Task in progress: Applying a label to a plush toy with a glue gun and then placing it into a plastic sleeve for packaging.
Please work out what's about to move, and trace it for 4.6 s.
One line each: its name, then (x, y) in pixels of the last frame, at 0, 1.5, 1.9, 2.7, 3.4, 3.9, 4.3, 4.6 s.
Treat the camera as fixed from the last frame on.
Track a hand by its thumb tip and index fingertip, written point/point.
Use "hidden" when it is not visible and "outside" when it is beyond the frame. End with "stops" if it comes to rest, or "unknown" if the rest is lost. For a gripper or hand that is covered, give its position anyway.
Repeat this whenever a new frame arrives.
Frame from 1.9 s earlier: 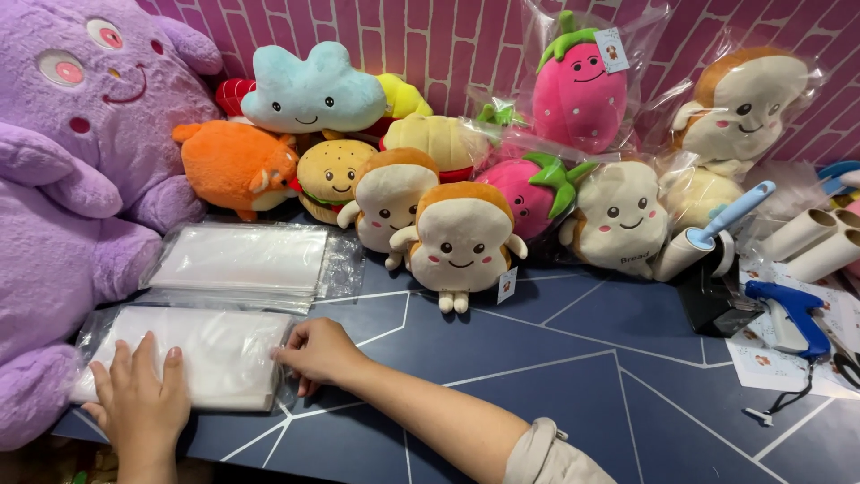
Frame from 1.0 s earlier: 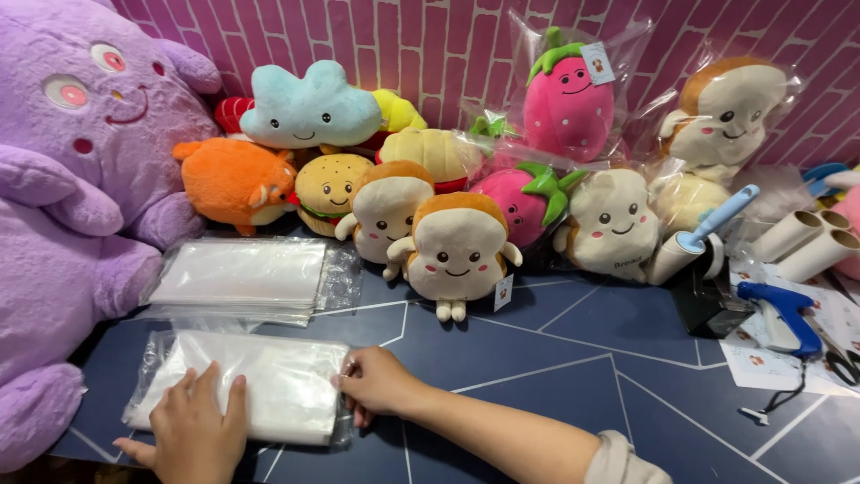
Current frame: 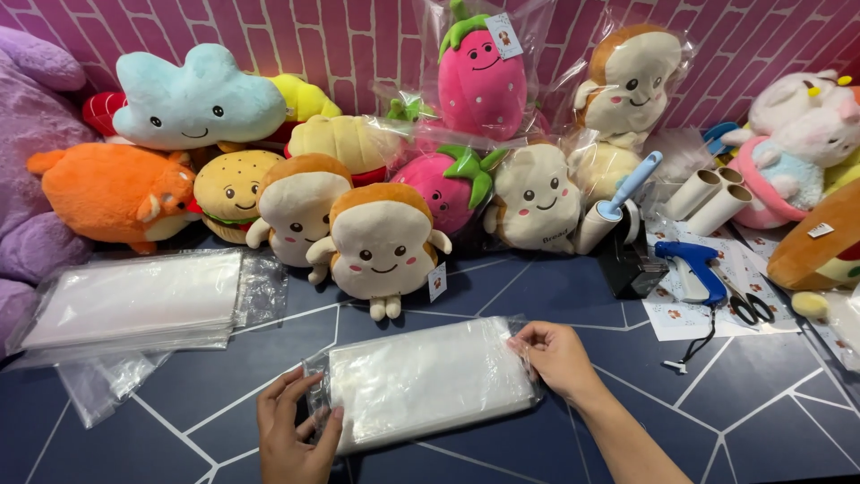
left hand: (338, 412)/(322, 379) (327, 399)/(314, 374) (334, 405)/(344, 379) (350, 406)/(347, 372) (353, 413)/(354, 382) (365, 406)/(361, 373) (358, 403)/(350, 360) (359, 403)/(347, 361)
right hand: (507, 341)/(516, 353) (517, 332)/(524, 341) (520, 338)/(524, 345) (527, 341)/(530, 350) (572, 328)/(571, 339) (522, 347)/(524, 340) (508, 347)/(494, 334) (533, 340)/(524, 329)

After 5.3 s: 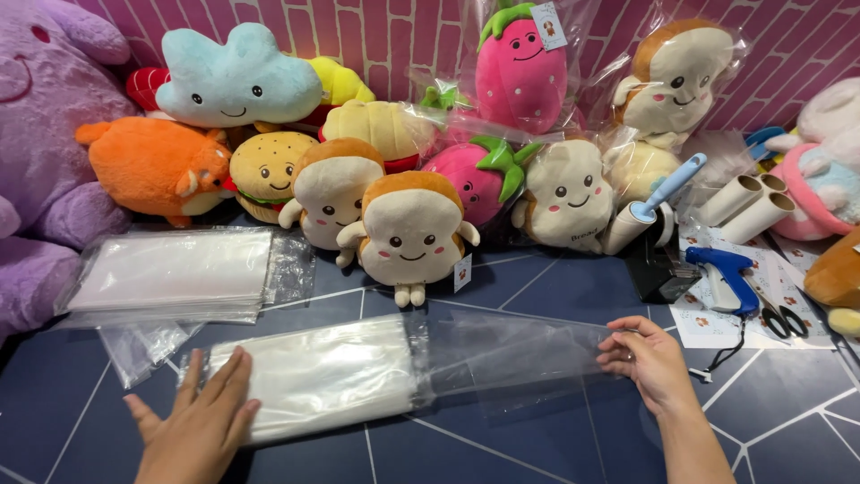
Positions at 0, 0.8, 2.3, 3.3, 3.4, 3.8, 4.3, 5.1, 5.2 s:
pack of clear plastic sleeves: (312, 379) hidden (136, 381) stops
single clear plastic sleeve: (504, 360) (502, 367) (518, 362) (501, 357) (502, 357) (505, 360) (511, 373) (548, 395) (548, 397)
right hand: (614, 336)/(609, 330) (605, 337)/(601, 334) (621, 321)/(612, 325) (593, 341)/(595, 324) (593, 341)/(595, 324) (534, 373)/(538, 354) (550, 383)/(541, 330) (628, 352)/(647, 374) (630, 342)/(642, 360)

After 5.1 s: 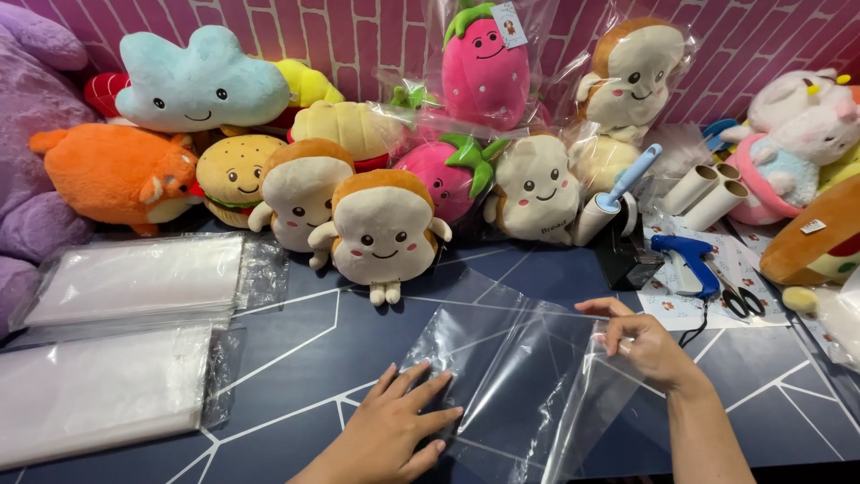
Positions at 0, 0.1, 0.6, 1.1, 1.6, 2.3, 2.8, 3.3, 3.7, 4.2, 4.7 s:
single clear plastic sleeve: (521, 383) (521, 386) (488, 391) (485, 389) (458, 363) (458, 363) (443, 368) (429, 369) (433, 373) (460, 373) (458, 365)
toast plush with paper tag: (383, 229) (383, 229) (383, 229) (383, 229) (383, 229) (383, 229) (383, 230) (405, 228) (512, 236) (523, 255) (525, 255)
left hand: (442, 445)/(461, 414) (433, 444)/(449, 415) (398, 450)/(418, 420) (397, 445)/(401, 411) (346, 363)/(347, 342) (412, 396)/(421, 357) (388, 398)/(393, 358) (367, 395)/(369, 358) (398, 427)/(386, 386) (434, 415)/(435, 387) (373, 283)/(369, 273)
right hand: (596, 338)/(614, 358) (598, 328)/(610, 345) (573, 314)/(568, 289) (569, 306)/(564, 293) (522, 283)/(520, 264) (486, 294)/(485, 280) (424, 268)/(425, 237) (448, 243)/(454, 213) (563, 231)/(563, 211) (564, 243)/(558, 226) (559, 251)/(560, 238)

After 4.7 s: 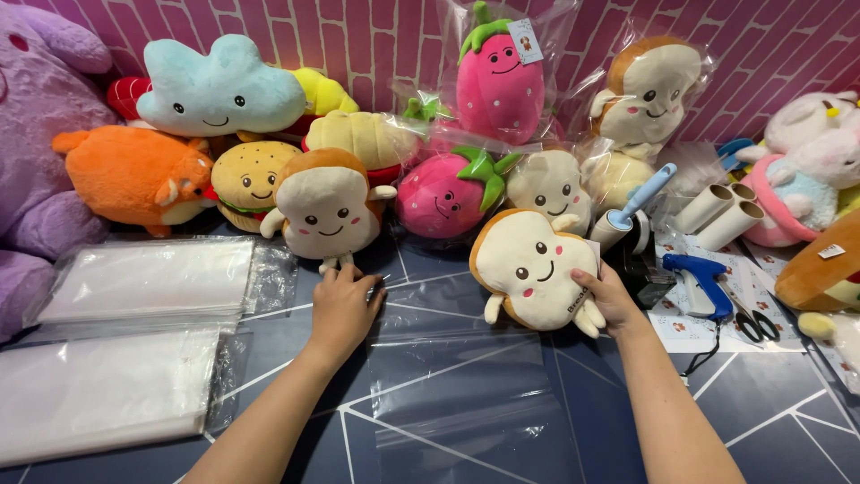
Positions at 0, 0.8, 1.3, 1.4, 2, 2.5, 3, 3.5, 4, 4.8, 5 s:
toast plush with paper tag: (535, 270) (535, 268) (534, 268) (534, 269) (533, 268) (538, 216) (473, 188) (475, 212) (468, 245) (462, 264) (462, 269)
left hand: (380, 292)/(376, 283) (376, 288)/(382, 281) (385, 289)/(387, 281) (386, 293)/(388, 286) (390, 291)/(393, 290) (410, 306)/(409, 306) (412, 308)/(419, 310) (405, 304)/(408, 302) (400, 288)/(402, 288) (405, 292)/(398, 297) (406, 295)/(395, 308)
right hand: (569, 267)/(571, 254) (572, 265)/(573, 256) (569, 266)/(572, 256) (570, 265)/(572, 256) (569, 264)/(572, 255) (564, 241)/(577, 227) (495, 231)/(523, 196) (492, 258)/(525, 217) (495, 264)/(513, 231) (488, 266)/(505, 243) (496, 264)/(503, 247)

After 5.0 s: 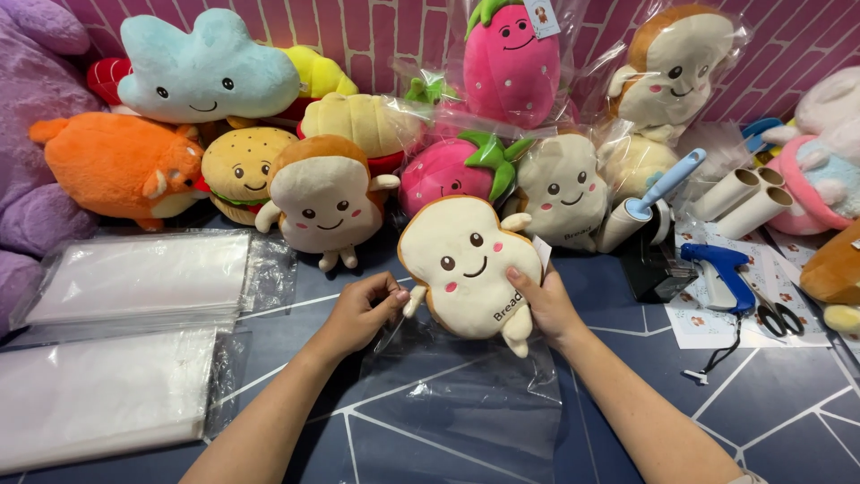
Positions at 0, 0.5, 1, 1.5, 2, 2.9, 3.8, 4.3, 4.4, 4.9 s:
single clear plastic sleeve: (457, 382) (459, 380) (457, 378) (452, 378) (432, 358) (435, 373) (460, 356) (450, 332) (449, 325) (448, 333)
toast plush with paper tag: (469, 268) (466, 272) (464, 292) (471, 346) (433, 331) (432, 373) (463, 365) (447, 325) (444, 321) (445, 338)
left hand: (409, 295)/(398, 308) (400, 286)/(387, 302) (388, 285)/(389, 292) (400, 291)/(400, 297) (365, 269)/(370, 274) (361, 264)/(365, 264) (423, 312)/(416, 275) (399, 289)/(393, 263) (395, 286)/(387, 256) (404, 286)/(401, 278)
right hand: (505, 262)/(512, 242) (503, 266)/(504, 251) (492, 288)/(490, 260) (504, 334)/(480, 294) (521, 283)/(495, 270) (493, 309)/(491, 308) (543, 261)/(535, 269) (545, 265)/(522, 247) (514, 285)/(494, 265) (493, 285)/(484, 280)

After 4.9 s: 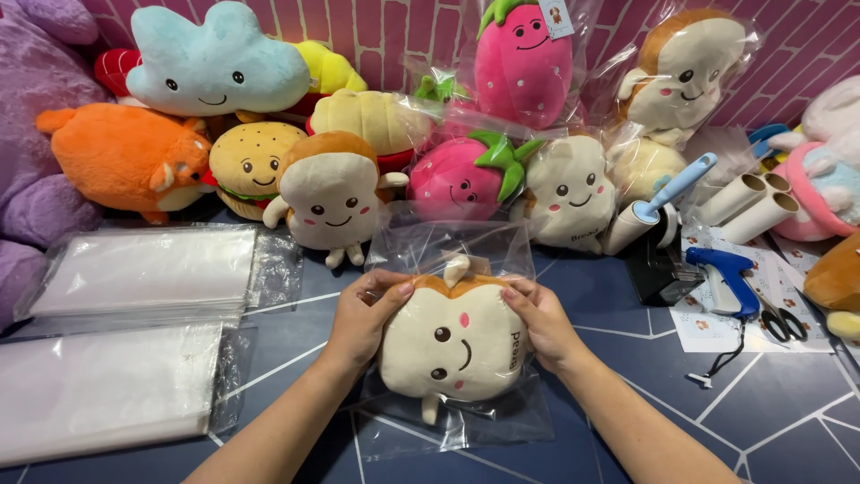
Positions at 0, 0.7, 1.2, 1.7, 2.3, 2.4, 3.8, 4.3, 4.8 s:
single clear plastic sleeve: (454, 333) (454, 353) (454, 347) (454, 347) (457, 349) (460, 349) (463, 354) (468, 358) (471, 354)
toast plush with paper tag: (451, 339) (452, 371) (449, 373) (447, 378) (453, 379) (457, 382) (463, 383) (465, 392) (467, 394)
left hand: (412, 286)/(408, 277) (393, 272)/(402, 276) (387, 270)/(399, 274) (396, 275)/(399, 270) (412, 291)/(399, 266) (420, 302)/(403, 267) (414, 292)/(398, 263) (419, 300)/(405, 261) (415, 296)/(406, 262)
right hand: (500, 286)/(491, 281) (517, 279)/(503, 275) (541, 233)/(533, 237) (537, 222)/(529, 234) (537, 216)/(535, 231) (535, 201)/(528, 220) (548, 243)/(542, 249) (548, 248)/(544, 250) (560, 243)/(545, 248)

